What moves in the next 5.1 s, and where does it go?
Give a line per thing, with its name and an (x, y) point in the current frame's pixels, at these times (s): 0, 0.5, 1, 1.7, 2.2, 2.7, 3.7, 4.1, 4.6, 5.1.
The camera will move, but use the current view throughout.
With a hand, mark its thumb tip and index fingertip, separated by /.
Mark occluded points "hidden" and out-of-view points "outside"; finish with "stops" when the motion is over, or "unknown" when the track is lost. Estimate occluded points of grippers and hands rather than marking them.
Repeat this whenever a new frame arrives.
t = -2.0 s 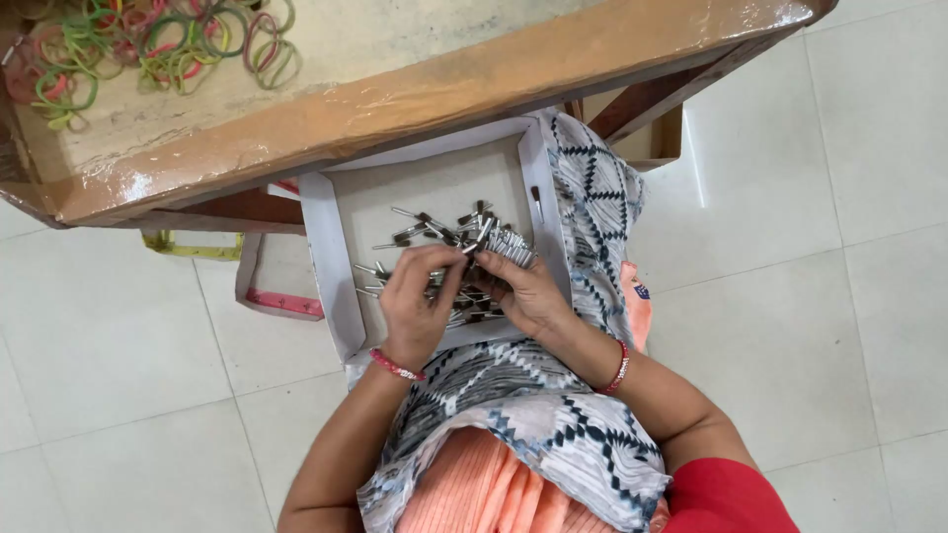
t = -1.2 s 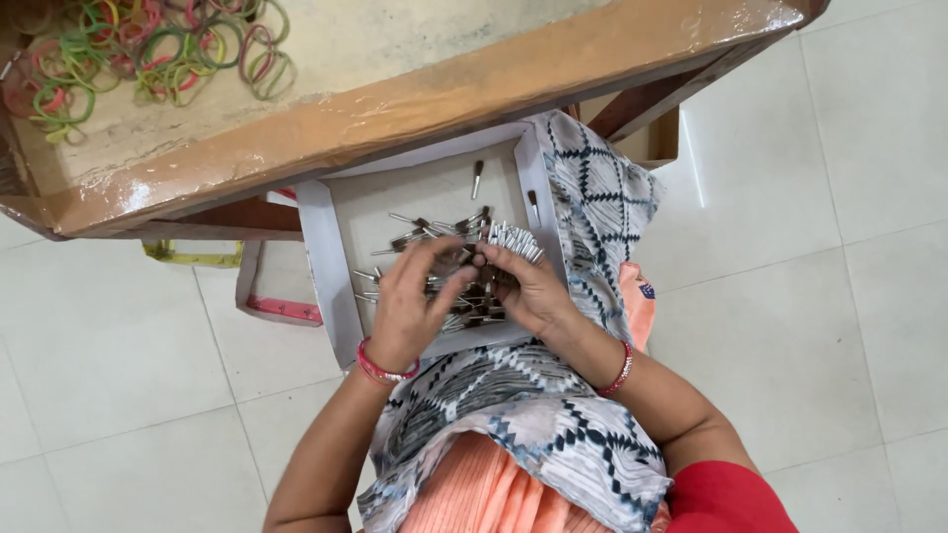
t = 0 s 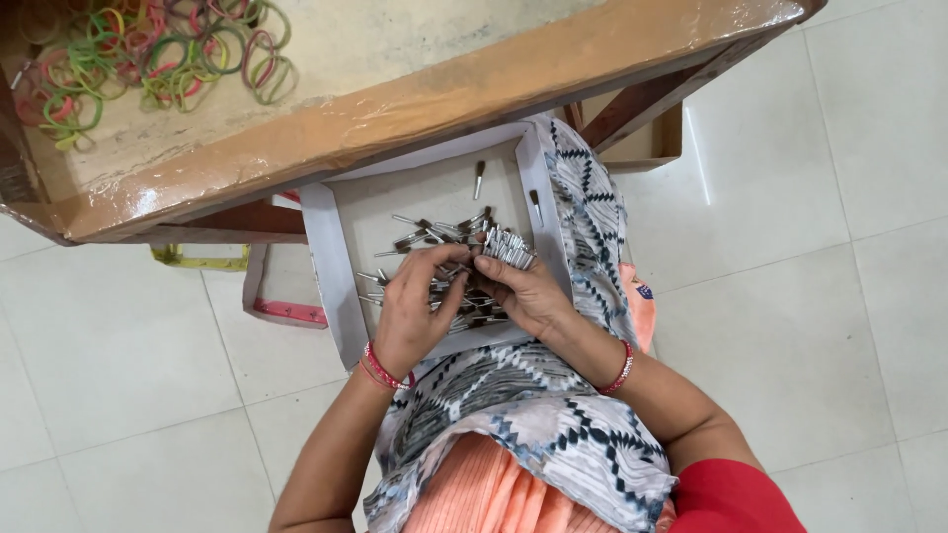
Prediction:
bundle of metal-stemmed brush tips: (505, 252) (506, 254) (513, 243) (500, 254) (496, 270) (507, 247) (506, 258) (488, 261) (487, 274) (498, 256)
left hand: (462, 273)/(461, 246) (445, 271)/(442, 260) (478, 285)/(470, 267) (456, 267)/(452, 253) (489, 311)/(494, 238) (494, 301)/(466, 240) (405, 266)/(402, 249) (410, 281)/(414, 260) (409, 284)/(409, 261) (465, 310)/(468, 293)
right hand: (486, 260)/(480, 240) (487, 261)/(478, 242) (500, 236)/(486, 236) (483, 262)/(475, 250) (478, 279)/(467, 269) (495, 246)/(479, 238) (484, 269)/(484, 252) (474, 275)/(470, 259) (472, 279)/(467, 275) (486, 261)/(477, 258)

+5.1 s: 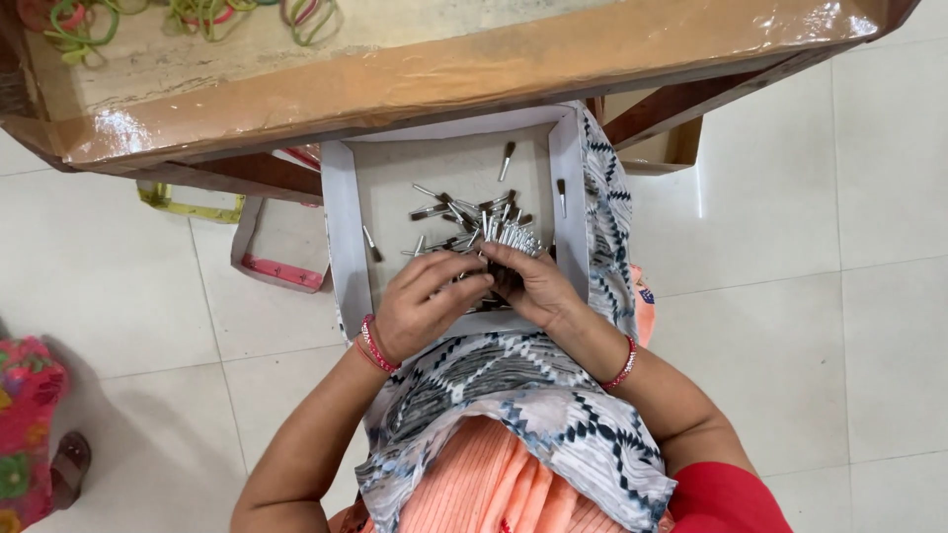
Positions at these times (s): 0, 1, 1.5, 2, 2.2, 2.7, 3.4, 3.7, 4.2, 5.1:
bundle of metal-stemmed brush tips: (510, 244) (506, 249) (508, 257) (492, 247) (507, 243) (511, 243) (516, 230) (506, 237) (516, 260) (551, 238)
left hand: (478, 294)/(485, 277) (492, 298)/(479, 241) (463, 279)/(463, 226) (444, 268)/(447, 248) (433, 264)/(422, 246) (431, 254)/(432, 239) (472, 262)/(464, 227) (471, 270)/(477, 245) (503, 304)/(522, 243) (435, 288)/(432, 273)
right hand: (498, 248)/(488, 243) (491, 255)/(483, 243) (491, 266)/(487, 253) (484, 247)/(475, 247) (490, 250)/(487, 243) (491, 252)/(490, 242) (502, 233)/(496, 223) (508, 235)/(498, 235) (495, 262)/(490, 246) (531, 240)/(527, 228)

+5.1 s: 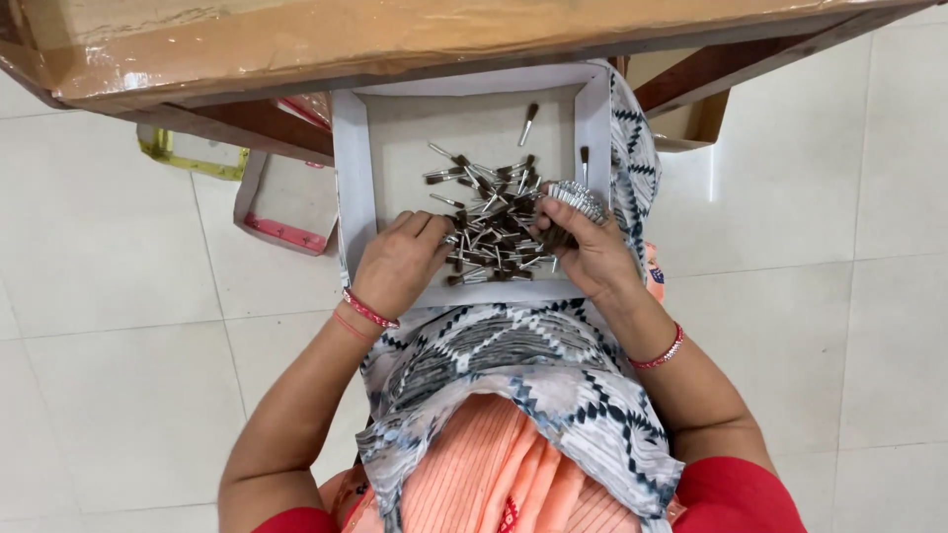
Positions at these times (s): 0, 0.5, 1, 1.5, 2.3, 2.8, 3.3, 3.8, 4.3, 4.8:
bundle of metal-stemmed brush tips: (572, 207) (521, 226) (534, 227) (530, 215) (573, 192) (556, 211) (572, 204) (538, 219) (529, 223) (529, 220)
left hand: (449, 253)/(448, 237) (472, 245)/(481, 229) (449, 241)/(467, 216) (473, 259)/(470, 243) (487, 278)/(493, 259) (485, 228)/(491, 215) (498, 257)/(511, 241) (507, 236)/(502, 209) (496, 240)/(504, 221) (491, 241)/(499, 226)
right hand: (551, 207)/(547, 196) (498, 237)/(501, 211) (515, 231)/(511, 217) (511, 224)/(508, 212) (550, 196)/(548, 185) (533, 216)/(531, 204) (552, 209)/(551, 192) (513, 229)/(516, 213) (517, 226)/(506, 221) (517, 219)/(503, 212)

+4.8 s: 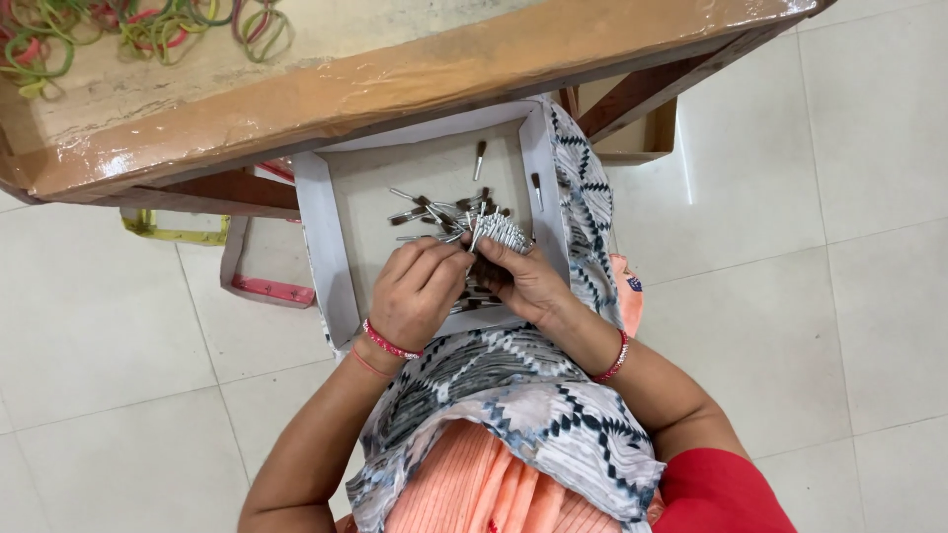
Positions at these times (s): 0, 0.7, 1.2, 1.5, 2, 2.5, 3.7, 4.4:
bundle of metal-stemmed brush tips: (499, 240) (500, 236) (491, 253) (492, 264) (493, 250) (494, 237) (499, 272) (551, 231)
left hand: (459, 266)/(464, 251) (460, 265)/(454, 256) (470, 290)/(493, 227) (491, 303)/(505, 230) (495, 331)/(509, 269) (443, 246)/(447, 223) (494, 313)/(510, 258) (471, 218)/(471, 200)
right hand: (487, 241)/(473, 235) (490, 241)/(480, 228) (476, 269)/(469, 250) (462, 280)/(454, 248) (475, 295)/(461, 275) (483, 247)/(474, 237) (472, 289)/(464, 265) (523, 245)/(520, 228)

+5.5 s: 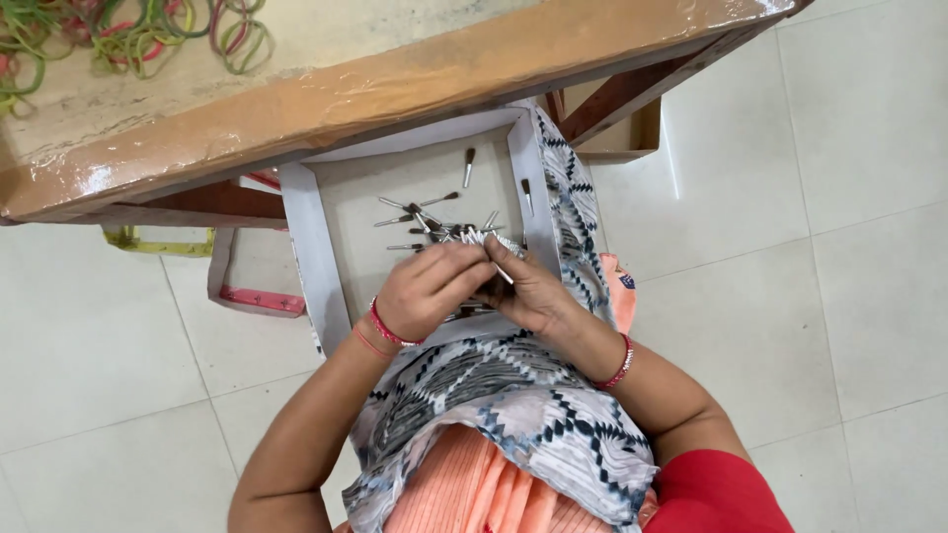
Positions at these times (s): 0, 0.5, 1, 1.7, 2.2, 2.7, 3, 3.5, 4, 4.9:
bundle of metal-stemmed brush tips: (492, 252) (501, 239) (508, 232) (508, 232) (488, 255) (501, 253) (511, 246) (516, 245) (516, 237) (500, 280)
small metal-stemmed brush tip: (468, 167) (468, 167) (468, 167) (468, 167) (468, 167) (468, 167) (468, 167) (463, 186) hidden hidden
left hand: (469, 285)/(489, 262) (455, 252)/(455, 242) (469, 268)/(463, 256) (480, 280)/(474, 265) (488, 302)/(486, 216) (457, 233)/(452, 206) (450, 215)/(458, 194) (445, 189)/(470, 174) (458, 219)/(465, 196) (485, 318)/(507, 264)
right hand: (498, 242)/(477, 249) (490, 240)/(482, 224) (493, 233)/(488, 217) (490, 235)/(484, 225) (467, 276)/(459, 255) (483, 274)/(474, 257) (494, 247)/(493, 237) (496, 253)/(493, 243) (496, 242)/(495, 233) (475, 299)/(467, 264)

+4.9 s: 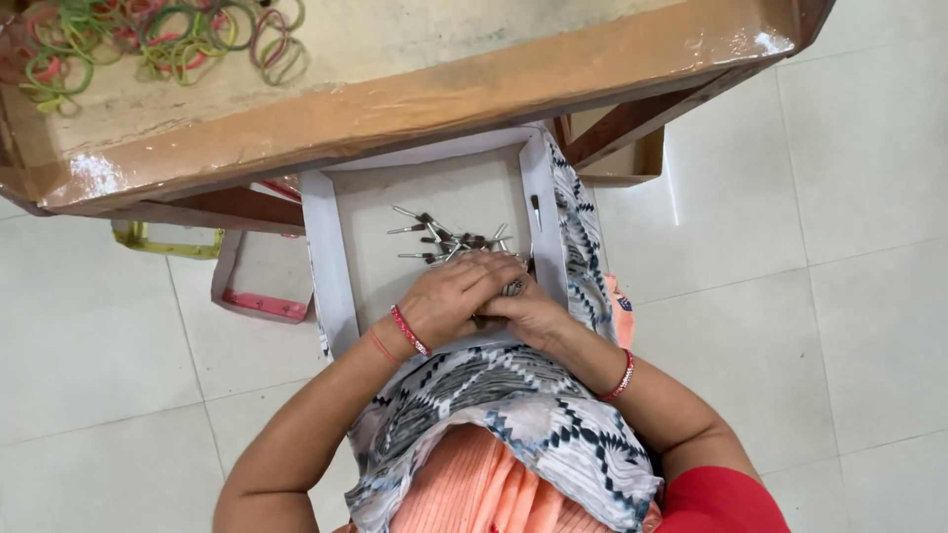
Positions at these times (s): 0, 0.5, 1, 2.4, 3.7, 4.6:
bundle of metal-stemmed brush tips: (511, 286) (521, 259) (520, 248) (525, 240) (522, 231) (515, 237)
left hand: (495, 321)/(521, 269) (418, 238)/(431, 219) (456, 244)/(458, 233) (435, 200)/(429, 180) (426, 242)/(435, 223) (478, 257)/(486, 225)
right hand: (484, 303)/(478, 269) (503, 265)/(500, 250) (506, 254)/(503, 244) (506, 247)/(510, 230) (506, 236)/(514, 219) (495, 246)/(494, 235)

